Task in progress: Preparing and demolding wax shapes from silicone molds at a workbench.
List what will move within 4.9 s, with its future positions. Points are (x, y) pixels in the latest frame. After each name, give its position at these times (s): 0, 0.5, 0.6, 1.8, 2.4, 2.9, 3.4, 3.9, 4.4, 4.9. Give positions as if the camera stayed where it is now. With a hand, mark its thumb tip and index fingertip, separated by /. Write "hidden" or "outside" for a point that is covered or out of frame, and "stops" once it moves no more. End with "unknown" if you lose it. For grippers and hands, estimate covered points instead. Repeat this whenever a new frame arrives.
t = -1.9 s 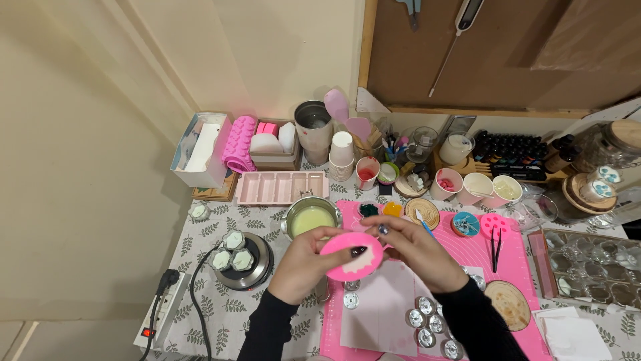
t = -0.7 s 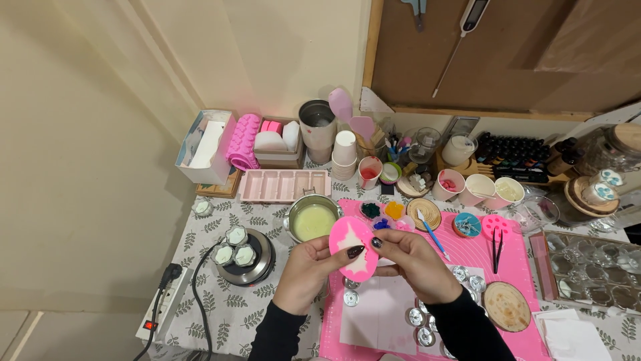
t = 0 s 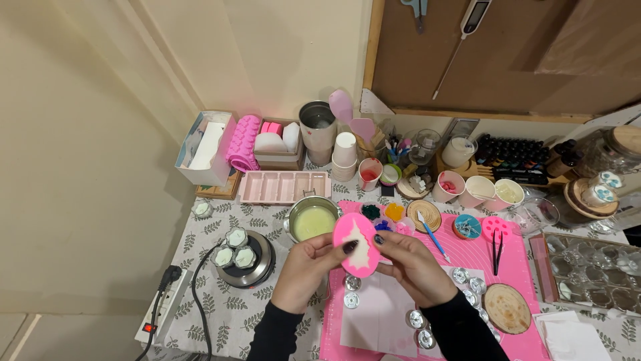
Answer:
pink oval silicone mold: (357, 245) (357, 236) (355, 236) (351, 244) (356, 248) (351, 262) (353, 276) (339, 271) (333, 264) (327, 245)
white wax seashell shape: (357, 248) (354, 237) (352, 237) (349, 242) (355, 246) (350, 259) (359, 270) (399, 207) (394, 213) (382, 216)
left hand: (344, 245)/(351, 237) (333, 234)/(347, 235) (329, 231)/(346, 232) (322, 239)/(338, 246) (329, 244)/(345, 248) (328, 249)/(342, 255) (339, 259)/(344, 272) (320, 263)/(323, 277) (310, 260)/(319, 268) (303, 252)/(315, 248)
right hand: (384, 241)/(368, 236) (383, 237)/(370, 231) (383, 237)/(371, 232) (378, 245)/(362, 237) (381, 254)/(369, 247) (372, 271)/(358, 243) (370, 284)/(353, 258) (416, 222)/(396, 208) (414, 222)/(391, 207) (402, 230)/(384, 222)

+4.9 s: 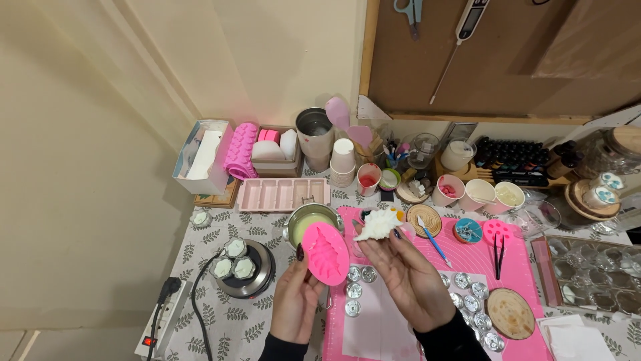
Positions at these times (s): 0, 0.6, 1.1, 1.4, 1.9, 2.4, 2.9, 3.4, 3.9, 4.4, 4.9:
pink oval silicone mold: (325, 254) (352, 264) (415, 303) (441, 313) (420, 300) (457, 280) (499, 299) (488, 307) (479, 312) (439, 301) (419, 276)
white wax seashell shape: (380, 224) (408, 234) (477, 256) (482, 247) (445, 217) (479, 218) (520, 216) (503, 218) (494, 233) (465, 223) (441, 217)
left hand: (301, 261)/(313, 256) (327, 254)/(346, 244) (417, 266)/(433, 267) (443, 279)/(448, 269) (412, 265)/(415, 268) (458, 248)/(452, 219) (506, 267)/(494, 224) (498, 272)/(482, 225) (476, 289)/(487, 219) (441, 251)/(444, 211) (415, 226)/(421, 206)
right hand: (400, 238)/(381, 230) (424, 252)/(412, 230) (492, 275)/(478, 260) (499, 259)/(490, 252) (459, 224)/(454, 218) (498, 229)/(487, 223) (543, 232)/(531, 214) (523, 239)/(512, 214) (511, 251)/(500, 228) (486, 241)/(476, 217) (462, 233)/(458, 218)

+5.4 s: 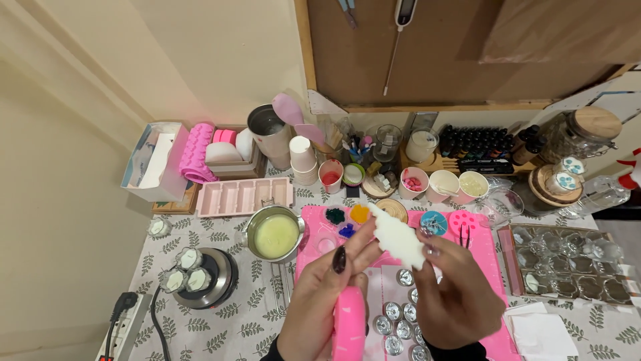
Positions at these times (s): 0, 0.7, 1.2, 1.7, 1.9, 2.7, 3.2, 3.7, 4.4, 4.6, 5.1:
pink oval silicone mold: (350, 323) (361, 321) (360, 304) (332, 287) (347, 297) (398, 324) (424, 314) (407, 300) (378, 284) stops
white wax seashell shape: (398, 238) (412, 220) (399, 219) (408, 227) (414, 230) (431, 239) (421, 248) (446, 230) (457, 252) (460, 263) (451, 266)
left hand: (340, 257)/(368, 233) (358, 256)/(374, 227) (351, 241)/(372, 225) (311, 250)/(326, 236) (333, 253)/(342, 242) (409, 288)/(403, 255) (432, 272)/(430, 260) (390, 259)/(407, 248) (358, 254)/(380, 246) stops
right hand: (424, 258)/(432, 244) (437, 243)/(447, 226) (430, 230)/(423, 219) (428, 241)/(423, 233) (434, 244)/(429, 235) (462, 253)/(452, 242) (456, 262)/(443, 250) (475, 251)/(467, 233) (464, 278)/(484, 265) (469, 284)/(493, 277) (458, 288)/(489, 283)

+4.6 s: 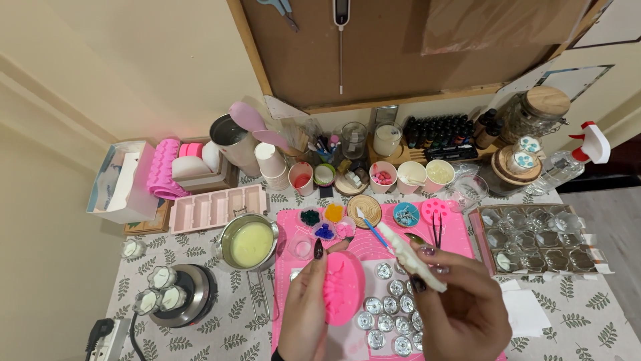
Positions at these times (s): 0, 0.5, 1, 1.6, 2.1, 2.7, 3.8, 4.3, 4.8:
pink oval silicone mold: (342, 287) (345, 284) (344, 272) (342, 269) (346, 269) (336, 267) (368, 272) (374, 278) (377, 277)
white wax seashell shape: (410, 258) (401, 262) (404, 249) (400, 247) (398, 248) (385, 250) (456, 285) (446, 274) (449, 275)
left hand: (320, 260)/(343, 247) (323, 259)/(345, 247) (313, 248)/(335, 238) (304, 250)/(332, 241) (309, 250)/(334, 243) (303, 248)/(328, 244) (352, 258)/(366, 249) (355, 262)/(371, 259) (357, 262)/(374, 255)
right hand: (419, 278)/(439, 269) (409, 283)/(434, 275) (417, 270)/(430, 254) (413, 269)/(428, 253) (411, 268)/(426, 254) (407, 266)/(412, 249) (473, 290)/(471, 286) (461, 281)/(460, 274) (471, 295)/(474, 287)

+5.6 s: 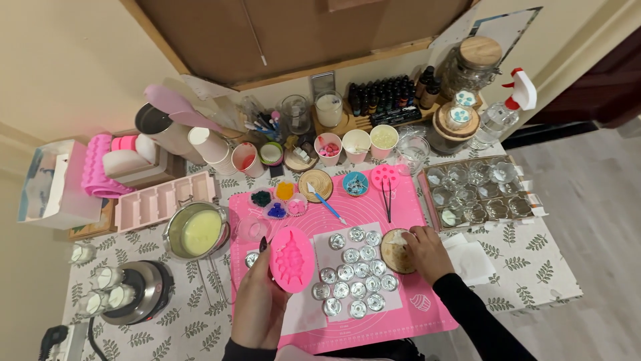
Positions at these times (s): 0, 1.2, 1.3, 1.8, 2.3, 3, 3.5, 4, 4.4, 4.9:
pink oval silicone mold: (291, 260) (251, 246) (243, 247) (219, 265) (208, 241) (218, 260) (208, 264) (234, 254) (248, 272) (231, 310)
white wax seashell shape: (398, 238) (357, 198) (339, 187) (320, 176) (318, 217) (308, 219) (308, 226) stops
blue craft knife: (327, 205) (327, 205) (327, 205) (327, 205) (327, 205) (327, 205) (335, 196) (423, 251) (406, 246) (416, 257)
left hand: (265, 250)/(285, 243) (246, 250)/(265, 241) (239, 251)/(259, 241) (219, 273)/(237, 262) (214, 253)/(233, 247) (219, 264)/(239, 257) (206, 269)/(227, 260) (255, 256)/(271, 250) (276, 268)/(289, 257) (269, 280)/(276, 265)
right hand: (408, 247)/(405, 234) (357, 207)/(361, 188) (338, 196)/(342, 179) (322, 184)/(327, 169) (323, 227)/(325, 204) (314, 228)/(317, 205) (333, 201)/(336, 196) (421, 260)/(426, 257) (400, 251)/(404, 247) (304, 275)/(296, 266)

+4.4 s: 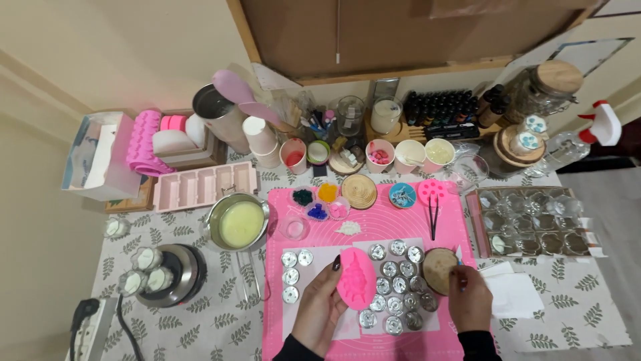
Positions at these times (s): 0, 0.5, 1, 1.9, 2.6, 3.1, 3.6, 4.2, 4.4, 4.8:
pink oval silicone mold: (356, 278) (347, 284) (347, 262) (328, 273) stops
blue craft knife: (460, 269) (472, 281) stops
left hand: (336, 269)/(348, 260) (328, 281)/(333, 265) (233, 319)/(231, 300) (133, 358)/(152, 332) (126, 356)/(135, 337) (133, 355)/(142, 337) (126, 342)/(159, 339) (181, 326)/(187, 305) (171, 329)/(172, 307) (266, 298)/(251, 284)
right hand: (453, 273)/(457, 269) (363, 281)/(351, 270) (359, 264)/(357, 258) (241, 298)/(243, 288) (232, 295)/(234, 287) (230, 298)/(231, 291) (245, 306)/(243, 300) (306, 282)/(306, 266) (284, 251)/(284, 232) (290, 215)/(292, 201)

